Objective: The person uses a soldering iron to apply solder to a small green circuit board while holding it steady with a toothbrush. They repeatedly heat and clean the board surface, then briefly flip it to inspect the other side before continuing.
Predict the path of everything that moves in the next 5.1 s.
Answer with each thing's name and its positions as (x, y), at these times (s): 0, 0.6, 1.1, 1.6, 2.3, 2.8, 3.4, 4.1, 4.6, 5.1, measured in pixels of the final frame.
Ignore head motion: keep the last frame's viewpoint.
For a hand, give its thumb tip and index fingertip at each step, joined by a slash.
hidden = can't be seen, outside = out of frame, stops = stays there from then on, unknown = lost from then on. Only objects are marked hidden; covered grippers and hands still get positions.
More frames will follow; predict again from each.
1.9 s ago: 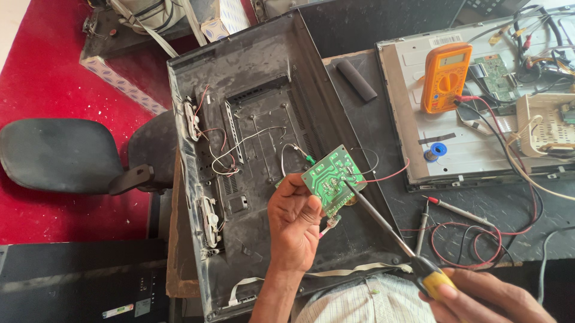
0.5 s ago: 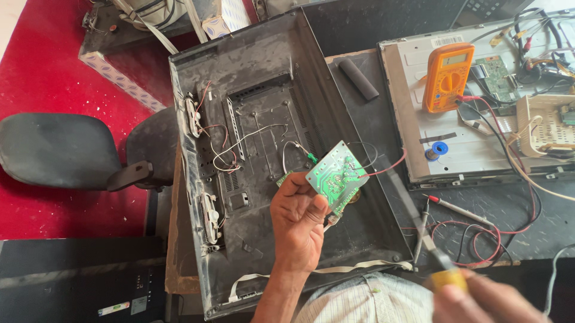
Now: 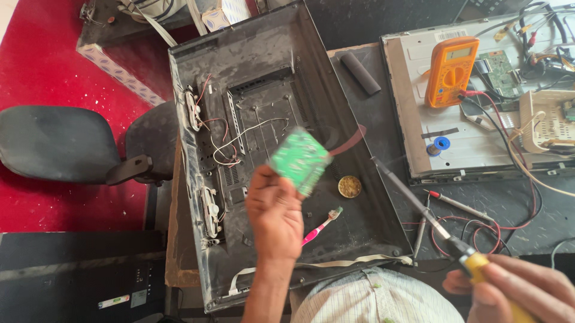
yellow soldering iron: (467, 257) (474, 239) (516, 246) (551, 253) outside outside (508, 265) (417, 251) (421, 244) (419, 241)
green circuit board with red and black wires: (301, 161) (352, 224) (345, 219) (345, 219) (345, 219) (345, 219) (345, 219) (351, 217) (351, 218) (357, 219)
pink and white toothbrush: (314, 232) (314, 232) (328, 213) (334, 219) stops
left hand: (286, 179)/(277, 163) (342, 221)/(342, 211) (305, 221)/(315, 213) (306, 207)/(309, 205) (481, 135)/(485, 135) (320, 190)/(322, 164) (339, 232)/(334, 194) (348, 235)/(343, 203) (339, 225)/(344, 198) (363, 245)/(347, 206)
right hand: (488, 280)/(494, 265) (503, 268)/(507, 260) (538, 268)/(549, 261) outside outside outside (532, 262)/(520, 264) (405, 239)/(405, 239) (410, 232)/(411, 231) (406, 228)/(407, 230)

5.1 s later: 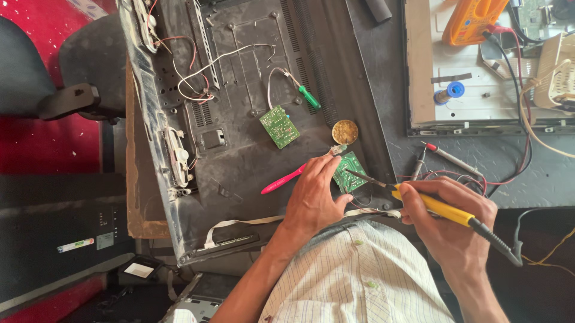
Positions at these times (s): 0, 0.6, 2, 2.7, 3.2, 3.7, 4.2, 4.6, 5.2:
yellow soldering iron: (419, 199) (415, 192) (404, 178) (405, 180) (407, 173) (414, 167) (417, 169) (407, 170) (405, 170)
pink and white toothbrush: (300, 170) (300, 170) (300, 170) (300, 170) (307, 188) stops
left hand: (350, 199)/(338, 157) (349, 198)/(340, 157) (347, 201)/(335, 150) (295, 176)/(296, 168) (299, 203)/(302, 184) stops
right hand: (407, 185)/(407, 186) (398, 182)/(399, 177) (388, 175)/(392, 163) (391, 180)/(391, 167) (392, 175)/(393, 161) (405, 174)/(406, 159) (410, 179)/(407, 161) (394, 175)/(394, 158) (392, 175)/(393, 159)

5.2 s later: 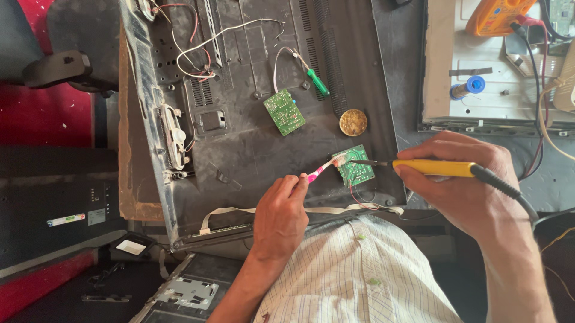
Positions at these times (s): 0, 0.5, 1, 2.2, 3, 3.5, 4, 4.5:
yellow soldering iron: (417, 167) (421, 178) (426, 187) (436, 189) (432, 192) (428, 196) (433, 189) (441, 195)
pink and white toothbrush: (312, 178) (316, 173) (330, 189) (325, 185) (327, 187) (327, 188) (330, 187) (333, 190)
left hand: (299, 195)/(306, 174) (300, 191)/(310, 168) (314, 207)/(330, 184) (307, 207)/(323, 186) (309, 210)/(324, 185) (310, 210)/(324, 185) (311, 211)/(326, 186) (317, 215)/(332, 189)
right hand: (402, 171)/(404, 155) (403, 177)/(407, 162) (410, 189)/(414, 173) (419, 188)/(426, 174) (417, 190)/(420, 174) (415, 195)/(415, 180) (418, 189)/(423, 170) (430, 194)/(434, 178)

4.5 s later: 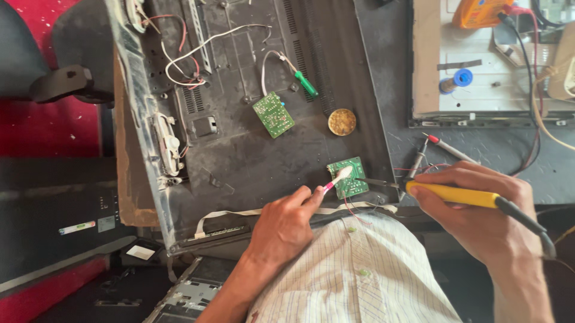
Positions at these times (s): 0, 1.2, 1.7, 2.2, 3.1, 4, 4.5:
yellow soldering iron: (430, 191) (421, 190) (418, 188) (416, 184) (426, 191) (423, 198) (412, 202)
pink and white toothbrush: (324, 190) (324, 203) (324, 203) (325, 202) (323, 187) (312, 201) (316, 204)
left hand: (309, 215)/(323, 189) (304, 227)/(321, 202) (304, 228)/(321, 201) (306, 228)/(321, 203) (301, 216)/(318, 191) (291, 224)/(308, 200) (293, 229)/(311, 203)
right hand: (419, 191)/(423, 175) (408, 186)/(412, 171) (404, 184)/(410, 171) (399, 182)/(404, 166) (412, 189)/(414, 173) (410, 194)/(413, 182) (398, 199)/(400, 184)

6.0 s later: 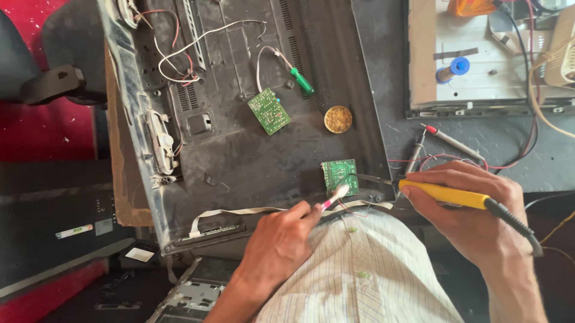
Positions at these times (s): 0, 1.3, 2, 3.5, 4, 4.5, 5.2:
yellow soldering iron: (424, 190) (414, 197) (408, 199) (408, 204) (413, 196) stops
pink and white toothbrush: (323, 207) (312, 203) stops
left hand: (305, 233)/(320, 205) (291, 227)/(308, 203) stops
right hand: (408, 189)/(413, 174) (397, 193)/(404, 181) (391, 193)/(400, 182) (397, 207)/(395, 192) (398, 196)/(404, 180) stops

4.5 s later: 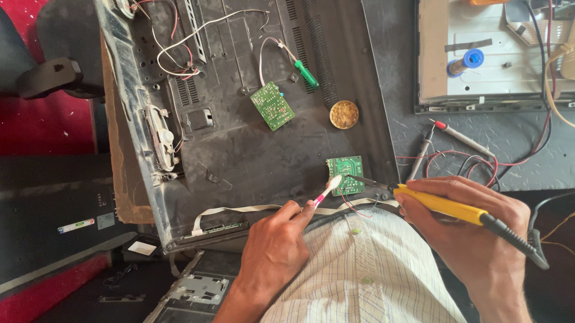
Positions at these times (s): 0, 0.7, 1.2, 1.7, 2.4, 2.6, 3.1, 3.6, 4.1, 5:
pink and white toothbrush: (317, 201) (317, 202) (317, 201) (317, 202) (328, 193) (330, 215) (316, 198) (317, 201) (318, 201) (325, 210)
left hand: (294, 227)/(313, 202) (295, 227)/(314, 202) (295, 227)/(313, 202) (296, 228)/(314, 202) (308, 229)/(325, 200) (308, 236)/(325, 213) (295, 222)/(311, 199) (297, 225)/(313, 202) (296, 226)/(314, 202) (307, 240)/(322, 210)
right hand: (403, 197)/(412, 182) (405, 197)/(413, 183) (398, 192)/(410, 181) (405, 191)/(417, 177) (413, 197)/(424, 183) (410, 197)/(423, 184) (406, 197)/(419, 186) (403, 195)/(413, 185) (398, 196)/(409, 184) (410, 199)/(420, 185)

